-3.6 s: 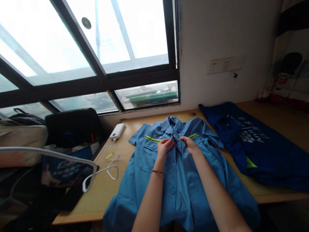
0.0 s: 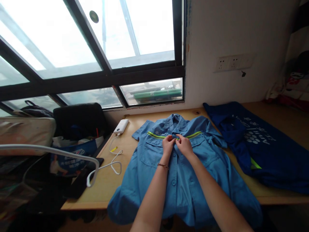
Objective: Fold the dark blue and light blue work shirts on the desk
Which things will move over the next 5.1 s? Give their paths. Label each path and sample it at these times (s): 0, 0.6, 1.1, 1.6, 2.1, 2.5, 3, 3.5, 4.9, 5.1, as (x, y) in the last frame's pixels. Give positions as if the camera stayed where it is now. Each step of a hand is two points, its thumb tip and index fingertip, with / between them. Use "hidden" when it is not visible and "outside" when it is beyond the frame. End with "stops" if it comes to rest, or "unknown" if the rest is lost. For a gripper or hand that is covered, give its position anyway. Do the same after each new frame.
light blue work shirt: (179, 168) (179, 167) (178, 164) (181, 165) (180, 165) (180, 165) (180, 165) (180, 164) (179, 162) (180, 160)
left hand: (176, 139)/(174, 137) (175, 139)/(174, 139) (173, 134)/(173, 134) (175, 151)/(174, 151) (177, 151)/(174, 152) (177, 151)/(175, 150) (177, 148)/(175, 151) (176, 149)/(171, 149) (176, 143)/(174, 138) (177, 139)/(175, 134)
right hand: (177, 141)/(175, 136) (181, 160)/(181, 157) unknown

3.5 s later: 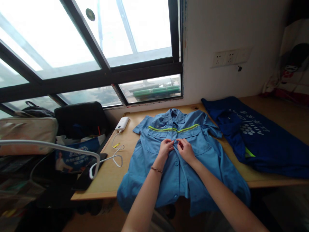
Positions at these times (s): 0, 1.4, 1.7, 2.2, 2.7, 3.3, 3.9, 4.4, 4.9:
left hand: (175, 141)/(171, 142) (175, 136)/(173, 132) (176, 133)/(174, 129) (175, 138)/(174, 132) (178, 152)/(178, 151) (177, 150)/(175, 150) (177, 149)/(175, 148) (176, 149)/(172, 146) (177, 151)/(172, 146)
right hand: (179, 144)/(176, 141) (179, 157)/(182, 152) (181, 152)/(182, 148) (184, 150)/(181, 148) (187, 149)/(181, 146) (183, 150)/(179, 149) (179, 152)/(178, 150) (178, 152)/(177, 147) (178, 152)/(177, 145)

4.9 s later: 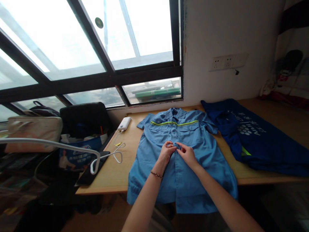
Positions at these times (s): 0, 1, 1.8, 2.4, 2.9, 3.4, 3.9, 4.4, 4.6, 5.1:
left hand: (177, 148)/(172, 144) (179, 139)/(175, 137) (183, 159)/(181, 157) (179, 157)/(178, 158) (180, 158)/(178, 158) (179, 157)/(178, 157) (180, 156)/(179, 158) (178, 156)/(175, 154) stops
right hand: (178, 150)/(176, 143) (181, 159)/(183, 158) unknown

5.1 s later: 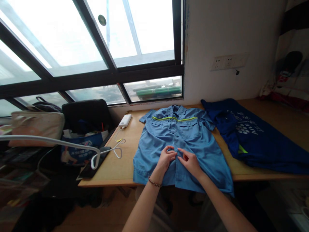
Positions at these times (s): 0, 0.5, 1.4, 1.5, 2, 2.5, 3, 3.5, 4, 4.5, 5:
light blue work shirt: (179, 143) (179, 143) (178, 137) stops
left hand: (177, 153)/(173, 149) (179, 154)/(175, 148) (178, 140)/(175, 136) (178, 140)/(175, 136) (187, 160)/(185, 157) (188, 161)/(184, 161) (181, 155)/(180, 157) (181, 154)/(180, 157) (182, 156)/(177, 154) (181, 156)/(175, 152) (183, 159)/(181, 152)
right hand: (180, 157)/(178, 149) (180, 157)/(179, 149) (182, 164)/(185, 160) (183, 161)/(185, 158) (194, 143)/(191, 149) (188, 149)/(186, 154) (186, 151)/(186, 159) (183, 157)/(184, 159) (182, 160)/(183, 157) (182, 159)/(181, 155) (186, 160)/(182, 157)

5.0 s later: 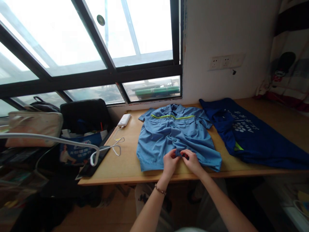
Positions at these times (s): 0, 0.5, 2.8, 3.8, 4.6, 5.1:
light blue work shirt: (176, 135) (176, 136) (176, 152) stops
left hand: (181, 157)/(179, 150) (180, 157)/(180, 152) (142, 167)/(144, 161) (149, 124)/(141, 125) (179, 141)/(178, 133) (139, 132)/(136, 131)
right hand: (184, 157)/(180, 155) (184, 158)/(179, 153) (228, 159)/(221, 152) (222, 113)/(222, 116) (188, 119)/(186, 115) (187, 131)/(189, 127)

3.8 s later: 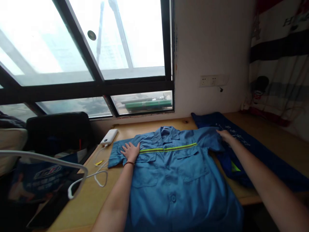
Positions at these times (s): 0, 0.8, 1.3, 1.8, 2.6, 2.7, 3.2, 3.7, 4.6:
left hand: (139, 143)/(130, 143) (173, 164)/(172, 154) (126, 154)/(122, 152) unknown
right hand: (216, 129)/(216, 132) (182, 138)/(180, 133) (182, 151)/(183, 145) (182, 151)/(183, 146) (182, 150)/(183, 145) (182, 150)/(183, 145) (182, 150)/(183, 146) (182, 150)/(183, 146) (179, 154)/(179, 147)

